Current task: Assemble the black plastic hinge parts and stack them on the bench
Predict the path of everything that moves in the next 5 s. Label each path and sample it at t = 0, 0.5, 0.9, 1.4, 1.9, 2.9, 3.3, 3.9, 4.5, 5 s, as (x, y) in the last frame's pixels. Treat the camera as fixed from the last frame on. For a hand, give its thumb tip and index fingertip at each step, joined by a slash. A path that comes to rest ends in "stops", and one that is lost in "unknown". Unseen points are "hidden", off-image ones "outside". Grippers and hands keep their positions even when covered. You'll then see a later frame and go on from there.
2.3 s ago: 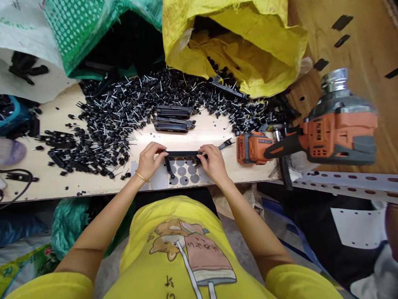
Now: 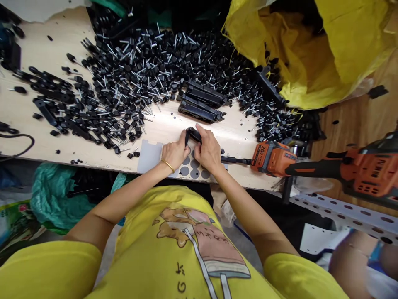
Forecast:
black folding hinge assembly: (204, 145) (204, 145) (212, 149) (225, 156) (220, 161) (217, 159) (232, 152) (196, 193) (196, 183) (186, 190)
left hand: (185, 147)/(183, 130) (185, 149)/(181, 131) (201, 145)/(201, 141) (214, 170)/(209, 166) (223, 160)/(209, 167) (218, 150)/(216, 159) (220, 194)/(223, 150) (189, 205)/(202, 182) (203, 182)/(207, 172) (206, 211)/(199, 177)
right hand: (199, 144)/(192, 125) (194, 143)/(187, 127) (231, 165)/(227, 162) (252, 140)/(230, 150) (242, 146)/(222, 152) (239, 139)/(222, 148) (256, 137)/(237, 143) (212, 208)/(220, 202) (213, 209)/(212, 210) (204, 214)/(202, 214)

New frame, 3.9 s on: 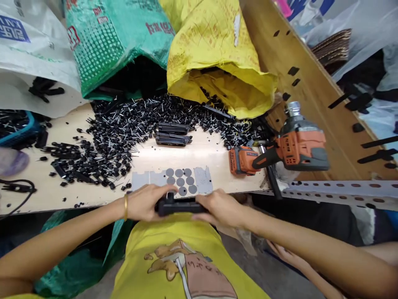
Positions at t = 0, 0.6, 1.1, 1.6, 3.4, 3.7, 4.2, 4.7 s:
black folding hinge assembly: (179, 205) (169, 194) (164, 201) (184, 184) (175, 150) stops
black plastic channel bar: hidden hidden hidden hidden (188, 154) (189, 174) (187, 172) (183, 176)
short black ball-end link: hidden hidden hidden hidden (98, 120) (176, 176) (177, 174) (172, 169)
left hand: (171, 215)/(180, 193) (160, 185)/(170, 180) (166, 205)/(168, 187) (191, 190)/(187, 173) (112, 122)/(102, 128) (180, 179)/(177, 172) (179, 174)/(178, 168) (174, 167)/(175, 162)
right hand: (192, 215)/(201, 209) (176, 206)/(188, 213) (172, 212)/(181, 220) (183, 177)/(182, 169) (193, 149)/(184, 160) (198, 176)/(195, 177) (187, 176)/(184, 168) (185, 179)/(179, 171)

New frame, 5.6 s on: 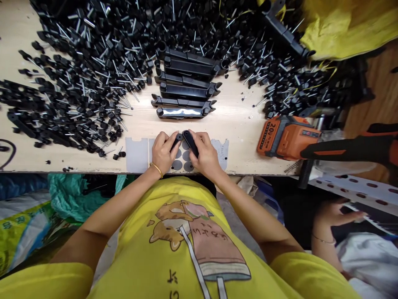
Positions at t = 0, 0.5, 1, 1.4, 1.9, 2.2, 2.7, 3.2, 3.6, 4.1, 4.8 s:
black plastic channel bar: (191, 144) (193, 143) (192, 142) (193, 140) (195, 142) (191, 142) (192, 139) (192, 141) (191, 142) (204, 128) (208, 164)
short black ball-end link: (176, 141) (179, 140) (179, 139) (181, 137) (179, 139) (178, 138) (180, 139) (180, 136) (179, 135) (183, 120) (178, 139)
left hand: (179, 142)/(179, 132) (182, 141)/(181, 132) (183, 140)/(183, 131) (184, 140)/(184, 131) (182, 140)/(180, 128) (183, 139)/(185, 130) (185, 135)/(187, 125) (185, 135)/(188, 127) (185, 133)/(187, 129) (171, 124)/(186, 94) unknown
right hand: (192, 151)/(187, 131) (193, 150)/(188, 130) (193, 150)/(188, 129) (193, 150)/(189, 128) (194, 149)/(190, 128) (193, 152)/(187, 128) (192, 152)/(191, 124) (192, 151)/(188, 127) (191, 150)/(186, 128) (171, 161)/(193, 111) (170, 178)/(126, 123)

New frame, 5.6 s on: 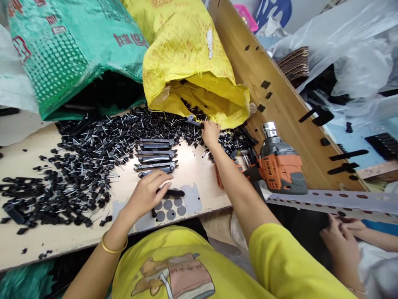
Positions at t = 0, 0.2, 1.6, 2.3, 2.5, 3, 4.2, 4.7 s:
black plastic channel bar: (170, 192) (170, 194) (183, 202) (178, 206) (177, 205) (177, 204) (178, 209) (180, 199)
short black ball-end link: (154, 208) (154, 208) (183, 245) (181, 245) (181, 244) (179, 242) (173, 249) (177, 235)
black forked hinge arm: (198, 124) (184, 164) (211, 189) (203, 185) (199, 186) (197, 184) (200, 187) (201, 180)
left hand: (166, 181)/(171, 175) (170, 172)/(166, 156) (186, 208)/(184, 202) (181, 211)/(176, 207) (180, 212)/(175, 207) (179, 211)/(174, 207) (175, 216)/(171, 211) (175, 206)/(173, 205)
right hand: (203, 128)/(202, 122) (196, 158)/(188, 155) (198, 195)/(196, 192) (191, 194)/(192, 196) (189, 193)/(190, 196) (184, 191)/(186, 194) (190, 188)/(189, 198) (185, 180)/(186, 189)

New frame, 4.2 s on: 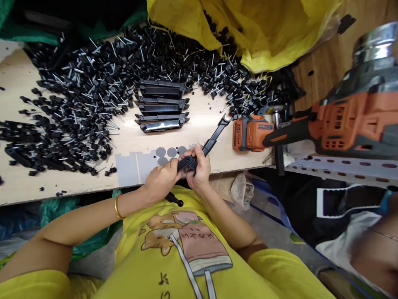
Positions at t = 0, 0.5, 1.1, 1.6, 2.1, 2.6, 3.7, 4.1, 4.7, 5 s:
black plastic channel bar: (182, 165) (185, 155) (173, 148) (173, 150) (175, 152) (161, 152) (164, 147) (164, 147) (165, 147) (168, 146)
short black ball-end link: (174, 199) (179, 189) (157, 166) (155, 165) (154, 164) (153, 163) (150, 159) stops
black forked hinge arm: (210, 144) (214, 139) (206, 149) (203, 153) stops
metal pin with black knob: hidden hidden hidden hidden hidden hidden (201, 116) (190, 147) hidden hidden
metal pin with black knob: hidden hidden hidden hidden hidden hidden hidden (126, 132) (140, 149) hidden
left hand: (178, 172)/(175, 167) (179, 163)/(176, 162) (168, 149)/(170, 147) (168, 149)/(174, 145) (172, 152)/(179, 146) (161, 166)/(139, 148) (125, 113)/(127, 113) (130, 133)/(126, 128) (145, 151)/(144, 148) (148, 150)/(148, 146)
right hand: (199, 143)/(196, 155) (194, 134)/(194, 145) (187, 154)/(186, 157) (182, 158)/(182, 146) (182, 159)/(183, 147) (164, 160)/(161, 142) (207, 108)/(207, 110) (191, 144)/(188, 144) (185, 156)/(179, 149) (184, 160)/(183, 146)

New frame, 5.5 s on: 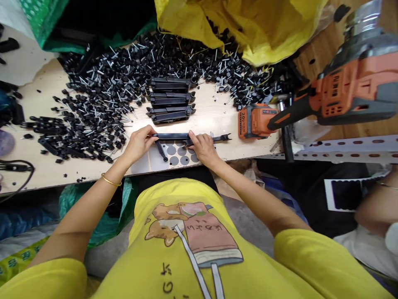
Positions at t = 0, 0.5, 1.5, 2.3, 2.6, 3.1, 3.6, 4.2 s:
black plastic channel bar: (173, 136) (174, 139) (173, 142) (181, 144) (179, 144) (178, 182) (155, 186) (177, 147)
black forked hinge arm: (208, 140) (210, 139) (207, 148) (205, 152) (202, 151) (198, 184) (173, 182) (187, 147)
left hand: (158, 138)/(156, 137) (163, 149)/(149, 133) (169, 154)/(155, 141) (168, 157)/(181, 138) (170, 158)/(183, 138) (170, 194)/(173, 187) (156, 205)/(174, 189) (178, 149)/(182, 129)
right hand: (193, 145)/(187, 133) (192, 146)/(190, 129) (171, 146)/(158, 137) (203, 156)/(204, 152) (204, 157)/(206, 150) (198, 191)/(208, 186) (156, 194)/(174, 198) (210, 121)/(201, 118)

